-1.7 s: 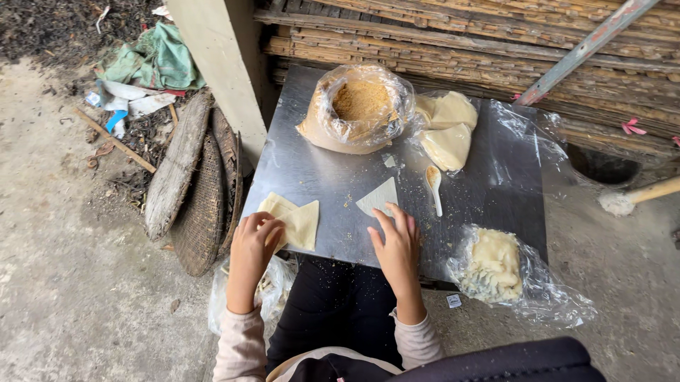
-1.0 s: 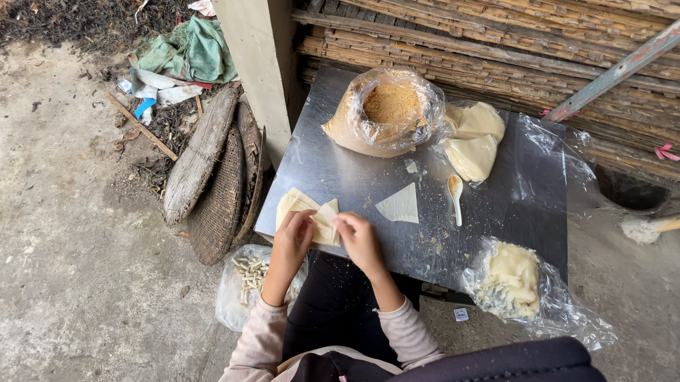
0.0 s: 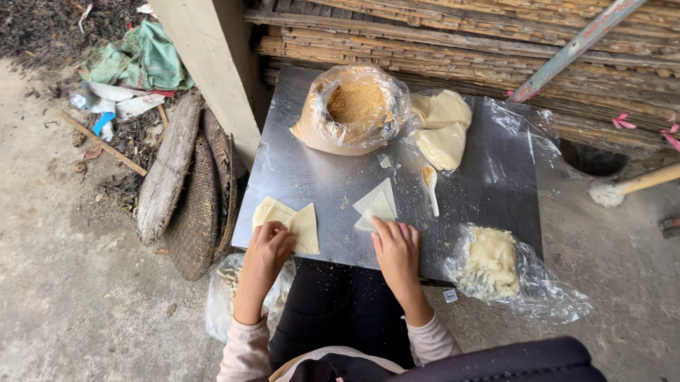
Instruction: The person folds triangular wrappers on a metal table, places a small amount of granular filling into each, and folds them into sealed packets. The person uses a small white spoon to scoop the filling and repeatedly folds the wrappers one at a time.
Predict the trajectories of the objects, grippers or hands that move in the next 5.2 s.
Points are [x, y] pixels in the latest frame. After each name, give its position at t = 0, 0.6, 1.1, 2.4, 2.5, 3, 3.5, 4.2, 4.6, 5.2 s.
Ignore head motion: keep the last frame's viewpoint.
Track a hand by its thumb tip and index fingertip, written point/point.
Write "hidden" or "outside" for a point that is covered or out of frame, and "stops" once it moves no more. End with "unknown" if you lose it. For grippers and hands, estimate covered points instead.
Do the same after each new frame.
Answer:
thin triangular wrapper: [378, 198] [378, 198] [378, 198] [393, 180] [392, 179] [380, 176] stops
thin triangular wrapper: [373, 218] [367, 229] [367, 229] [392, 205] [392, 204] [379, 195] stops
thin triangular wrapper: hidden [298, 227] [350, 206] [435, 252] [431, 252] [420, 250] [425, 196] [375, 212] stops
left hand: [293, 247]/[291, 235] [293, 242]/[290, 234] [291, 243]/[287, 218] [390, 180]/[391, 159] [388, 193]/[389, 174] [373, 211]/[372, 207] [365, 211]/[363, 203] [295, 252]/[293, 232] [289, 249]/[281, 226] [284, 240]/[266, 227]
right hand: [372, 234]/[376, 218] [297, 243]/[298, 233] [368, 205]/[361, 206] [445, 254]/[441, 249] [442, 253]/[437, 249] [431, 252]/[428, 248] [420, 206]/[423, 201] [379, 234]/[378, 225] [326, 243]/[328, 230] [291, 239]/[293, 234]

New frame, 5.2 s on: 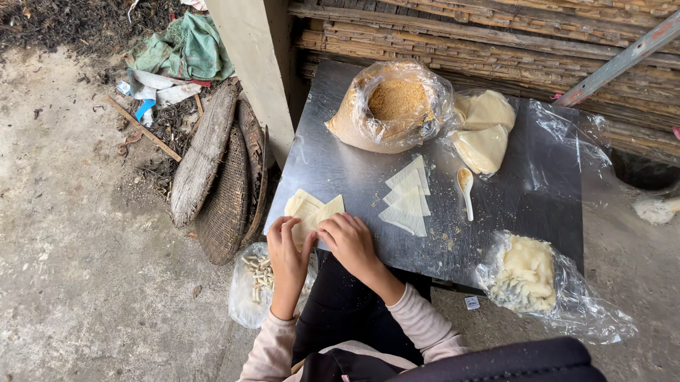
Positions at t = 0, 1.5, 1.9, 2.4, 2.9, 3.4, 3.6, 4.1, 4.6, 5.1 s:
thin triangular wrapper: [329, 211] [400, 224] [397, 226] [409, 230] stops
thin triangular wrapper: hidden hidden [331, 221] [331, 221] [362, 213] [401, 235] [399, 239] [401, 243] [402, 252] [402, 252]
left hand: [313, 232]/[296, 218] [314, 237]/[308, 220] [309, 233]/[305, 225] [319, 228]/[315, 223] [326, 234]/[324, 223] [347, 245]/[348, 231] [369, 259]/[373, 244] [377, 258]/[383, 249] [368, 264]/[386, 251] [374, 267]/[388, 259]
right hand: [319, 232]/[322, 227] [397, 248]/[396, 240] [394, 249]/[399, 235] [346, 256]/[352, 239] [369, 216]/[366, 215] [398, 257]/[399, 249] [395, 264]/[397, 257] [388, 269]/[391, 261] [509, 290]/[517, 270] [510, 310]/[510, 285]

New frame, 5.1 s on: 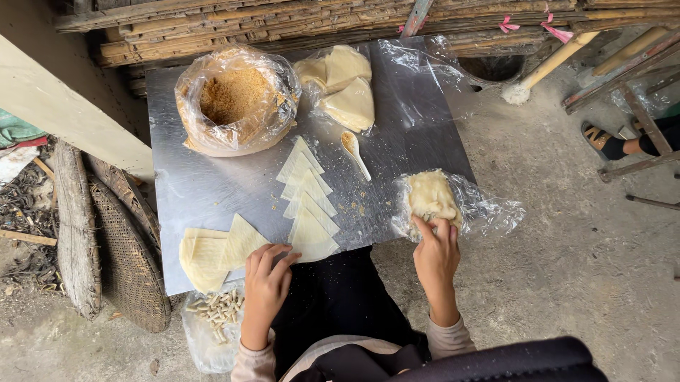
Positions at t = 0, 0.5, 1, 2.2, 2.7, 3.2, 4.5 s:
thin triangular wrapper: [306, 179] [306, 179] [306, 179] [303, 177] [321, 175] [317, 180] [309, 180]
left hand: [287, 269]/[295, 254] [286, 260]/[288, 247] [307, 236]/[285, 206] [311, 240]/[279, 209] [309, 239]/[278, 210] [305, 214]/[285, 186] [318, 186]/[320, 177]
right hand: [425, 239]/[417, 218] [426, 237]/[413, 231] [326, 228]/[297, 211] [333, 219]/[295, 206] [352, 188]/[313, 168] [356, 197]/[315, 179] [440, 240]/[427, 217]

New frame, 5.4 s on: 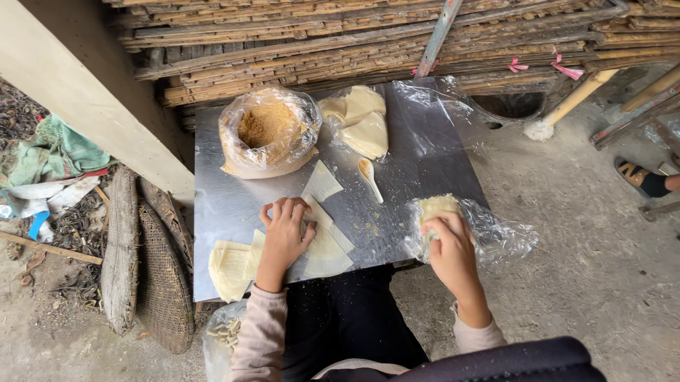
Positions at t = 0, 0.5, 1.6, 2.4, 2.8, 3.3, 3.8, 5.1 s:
small white spoon: [369, 176] [369, 176] [369, 176] [369, 176] [368, 175] [368, 173] [367, 171] [274, 130]
thin triangular wrapper: [314, 213] [315, 211] hidden hidden hidden hidden [288, 230] [288, 230]
left hand: [311, 225]/[307, 213] [304, 214]/[295, 195] [304, 223]/[302, 218] [312, 219]/[302, 204] [310, 219]/[301, 204] [304, 220]/[301, 206] [283, 239]/[287, 228] [280, 266]/[280, 257]
right hand: [438, 237]/[426, 231] [366, 234]/[354, 222] [346, 196]/[341, 180] [332, 205]/[312, 185] [335, 173]/[311, 156] [337, 171]/[314, 153] [363, 194]/[365, 176] [279, 118]/[271, 124]

